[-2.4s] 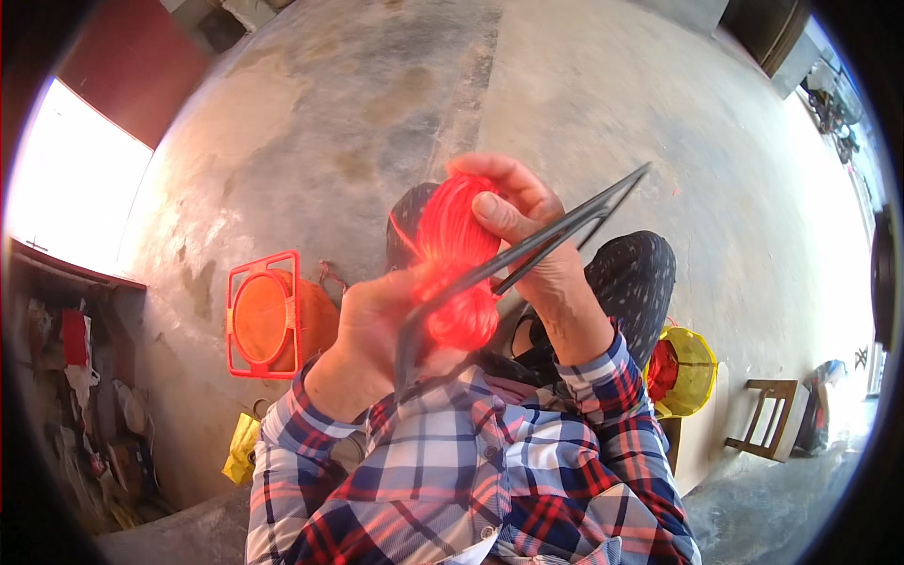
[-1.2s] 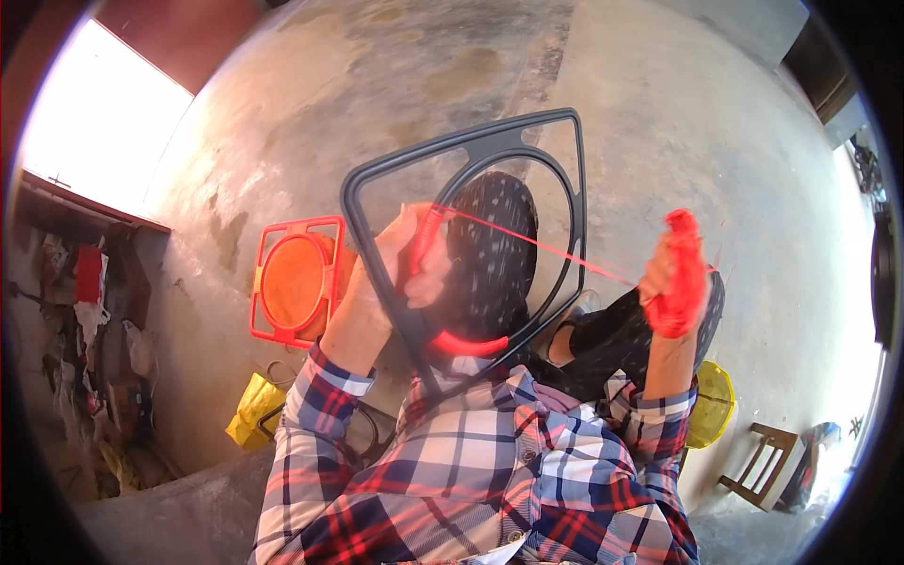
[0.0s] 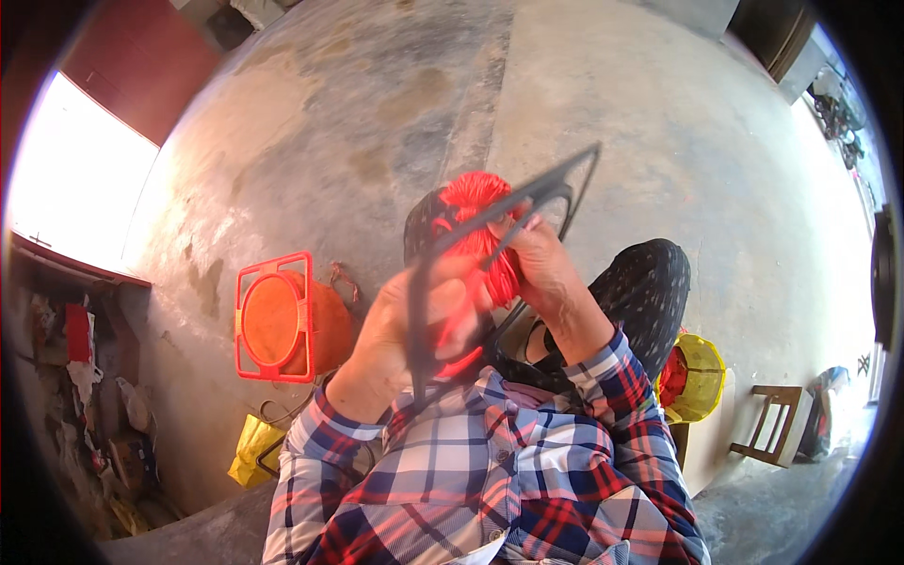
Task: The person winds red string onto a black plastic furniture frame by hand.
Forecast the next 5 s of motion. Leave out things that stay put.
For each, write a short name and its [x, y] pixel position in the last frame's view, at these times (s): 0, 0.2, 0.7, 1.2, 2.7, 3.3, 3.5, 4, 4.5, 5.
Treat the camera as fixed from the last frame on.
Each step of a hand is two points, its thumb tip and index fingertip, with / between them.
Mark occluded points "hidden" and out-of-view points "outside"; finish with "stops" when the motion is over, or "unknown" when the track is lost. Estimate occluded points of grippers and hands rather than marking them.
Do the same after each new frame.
black plastic frame: [487, 261] [531, 302] [480, 256] [441, 260] [470, 262] [486, 259] [531, 273] [480, 251] [464, 256] [485, 258]
bundle of red string: [477, 233] [487, 292] [448, 247] [623, 274] [542, 238] [505, 285] [506, 225] [450, 237] [639, 220] [495, 251]
left hand: [432, 265]/[469, 255] [443, 248]/[512, 283] [427, 258]/[459, 249] [364, 245]/[404, 226] [413, 257]/[455, 239] [444, 263]/[480, 253] [463, 267]/[521, 270] [437, 269]/[451, 270] [419, 258]/[439, 224] [447, 264]/[475, 237]
right hand: [488, 218]/[471, 214] [499, 259]/[458, 245] [493, 294]/[501, 233] [645, 246]/[618, 237] [616, 219]/[602, 178] [494, 244]/[481, 242] [513, 207]/[499, 204] [510, 300]/[505, 243] [684, 225]/[663, 185] [496, 234]/[493, 216]

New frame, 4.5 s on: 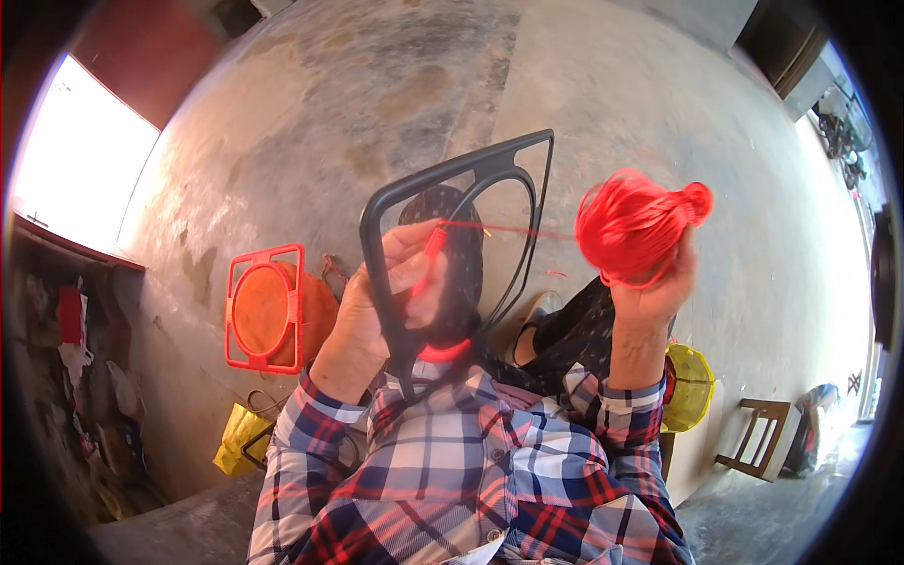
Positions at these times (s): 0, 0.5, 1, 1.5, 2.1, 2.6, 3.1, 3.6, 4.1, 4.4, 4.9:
black plastic frame: [459, 257] [481, 261] [479, 254] [455, 258] [520, 271] [482, 256] [469, 263] [504, 266] [515, 274] [501, 266] [465, 261]
bundle of red string: [636, 229] [490, 253] [436, 246] [612, 240] [489, 231] [453, 247] [603, 201] [504, 233] [469, 263] [464, 251] [522, 294]
left hand: [415, 257]/[435, 223] [443, 266]/[472, 239] [433, 278]/[460, 245] [417, 255]/[439, 221] [469, 262]/[510, 261] [432, 272]/[461, 259] [438, 262]/[458, 226] [477, 274]/[506, 256] [468, 294]/[499, 261] [481, 271]/[488, 244] [428, 252]/[444, 227]
right hand: [681, 236]/[662, 196] [492, 236]/[490, 217] [514, 276]/[502, 227] [655, 242]/[641, 206] [503, 212]/[492, 208] [520, 281]/[506, 234] [648, 234]/[643, 208] [495, 227]/[494, 208] [533, 250]/[505, 221] [512, 297]/[530, 233] [539, 276]/[548, 244]

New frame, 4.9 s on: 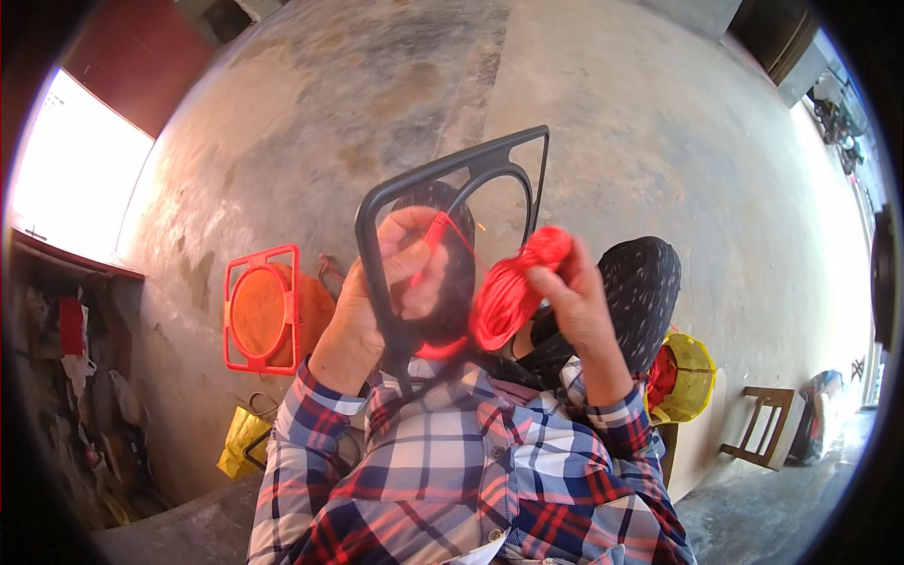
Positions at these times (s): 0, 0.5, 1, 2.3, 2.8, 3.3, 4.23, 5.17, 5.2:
black plastic frame: [456, 254] [492, 263] [409, 250] [444, 249] [550, 311] [483, 251] [477, 259] [452, 257] [449, 254]
bundle of red string: [516, 287] [491, 213] [680, 275] [508, 318] [491, 295] [455, 230] [490, 232] [616, 228] [642, 230]
left hand: [418, 246]/[434, 222] [451, 269]/[476, 230] [346, 230]/[376, 202] [400, 227]/[441, 227] [463, 254]/[521, 272] [456, 267]/[466, 234] [449, 271]/[475, 237] [396, 254]/[444, 208] [393, 245]/[438, 203]
right hand: [532, 268]/[540, 236] [505, 198]/[493, 185] [685, 235]/[679, 232] [506, 282]/[503, 282] [524, 288]/[472, 260] [503, 289]/[516, 212] [495, 215]/[483, 203] [647, 207]/[626, 185] [672, 203]/[647, 186]

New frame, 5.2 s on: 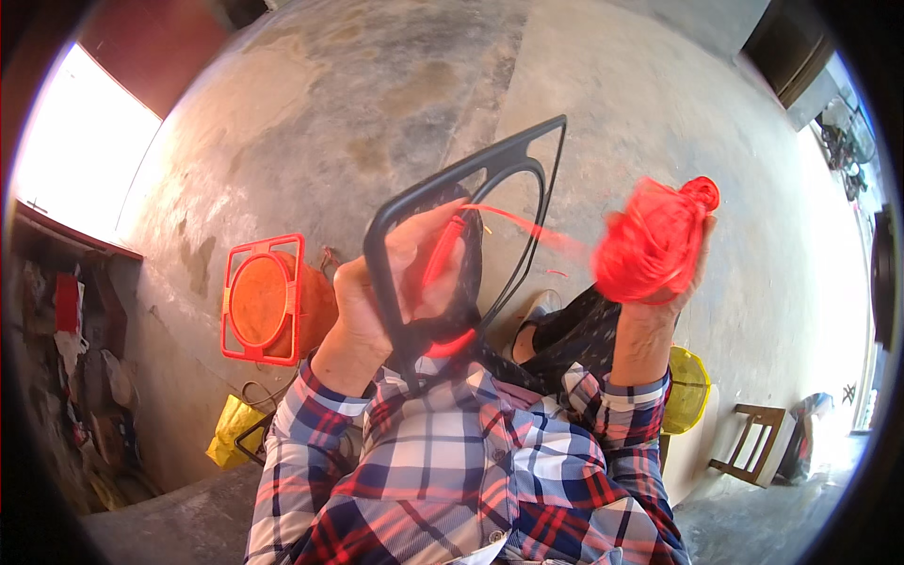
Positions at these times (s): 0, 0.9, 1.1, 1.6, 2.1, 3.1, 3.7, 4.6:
black plastic frame: [466, 254] [572, 320] [565, 315] [514, 269] [486, 261] [518, 262] [506, 261] [493, 250]
bundle of red string: [653, 243] [525, 276] [530, 278] [573, 251] [529, 319] [524, 233] [525, 289] [466, 242]
left hand: [412, 241]/[457, 202] [509, 246]/[571, 279] [498, 254]/[549, 287] [495, 268]/[517, 226] [465, 240]/[490, 240] [506, 284]/[511, 234] [490, 248]/[509, 245] [475, 270]/[481, 248]
right hand: [683, 220]/[660, 201] [557, 259]/[528, 240] [567, 251]/[539, 223] [654, 272]/[635, 217] [527, 286]/[527, 267] [580, 286]/[586, 227] [533, 261]/[531, 232] [520, 298]/[526, 240]

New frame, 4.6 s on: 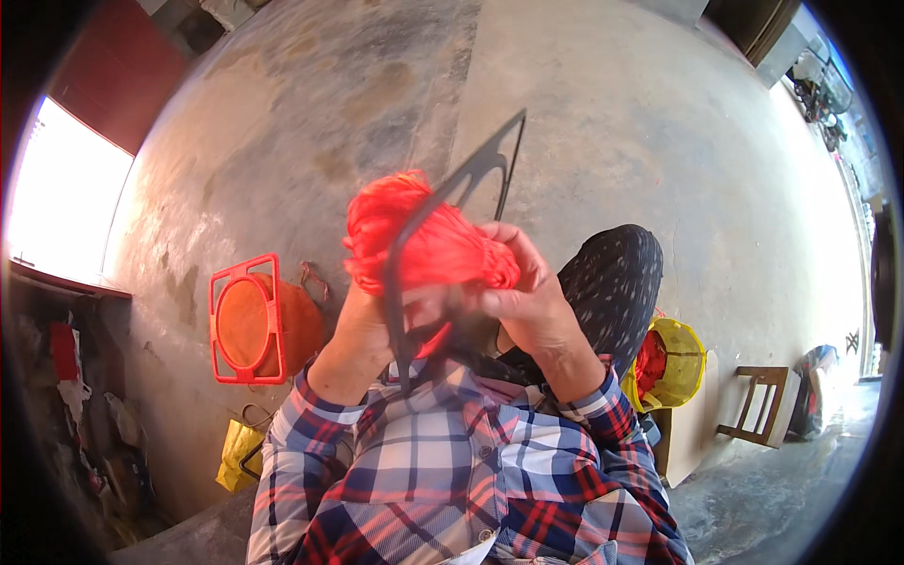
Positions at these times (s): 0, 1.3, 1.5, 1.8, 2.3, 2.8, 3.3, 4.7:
black plastic frame: [452, 247] [438, 252] [455, 254] [515, 277] [514, 290] [455, 253] [432, 253] [448, 248]
bundle of red string: [424, 243] [532, 272] [478, 292] [481, 239] [472, 278] [500, 243] [490, 290] [603, 231]
left hand: [434, 271]/[441, 247] [407, 240]/[435, 230] [429, 251]/[458, 245] [415, 233]/[502, 251] [439, 276]/[467, 275] [435, 277]/[443, 232] [392, 255]/[424, 229] [428, 253]/[438, 210]
right hand: [485, 293]/[486, 233] [529, 256]/[533, 227] [471, 268]/[475, 239] [497, 224]/[472, 210] [506, 240]/[483, 203] [546, 270]/[552, 208] [483, 271]/[485, 245] [646, 204]/[603, 169]

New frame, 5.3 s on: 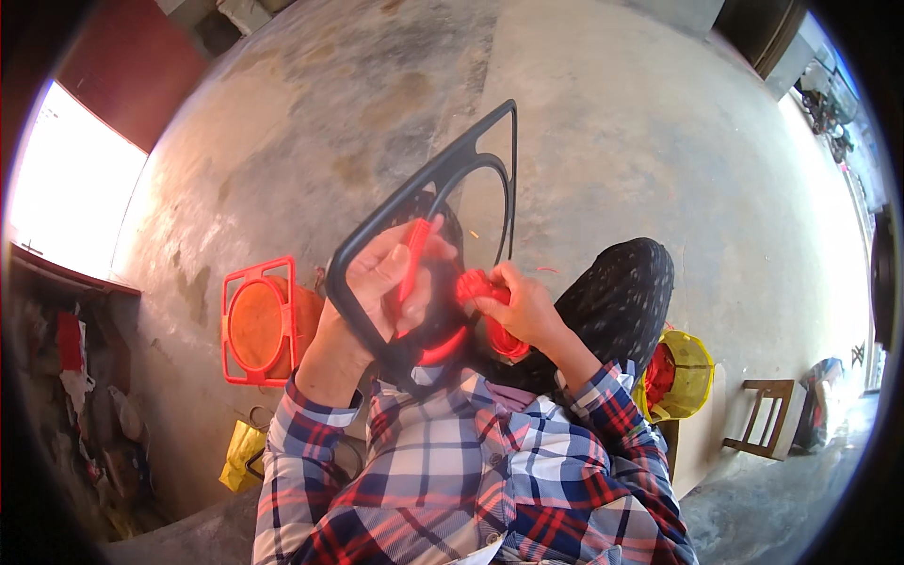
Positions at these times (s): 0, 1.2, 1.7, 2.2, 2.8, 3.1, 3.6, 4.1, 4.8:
black plastic frame: [432, 251] [437, 253] [444, 256] [515, 279] [434, 255] [414, 254] [527, 290] [450, 257] [428, 256]
bundle of red string: [494, 314] [642, 240] [487, 292] [468, 278] [649, 235] [492, 309] [466, 239] [428, 253] [600, 278]
left hand: [396, 237]/[431, 222] [412, 260]/[422, 207] [415, 248]/[449, 229] [446, 283]/[494, 263] [404, 256]/[428, 213] [372, 251]/[405, 231] [435, 284]/[512, 291] [417, 262]/[437, 230] [387, 250]/[421, 226]
right hand: [477, 297]/[490, 278] [689, 232]/[655, 199] [485, 264]/[480, 258] [505, 237]/[484, 213] [693, 230]/[667, 197] [492, 302]/[504, 280] [490, 253]/[470, 235] [488, 323]/[483, 254] [580, 257]/[567, 240]

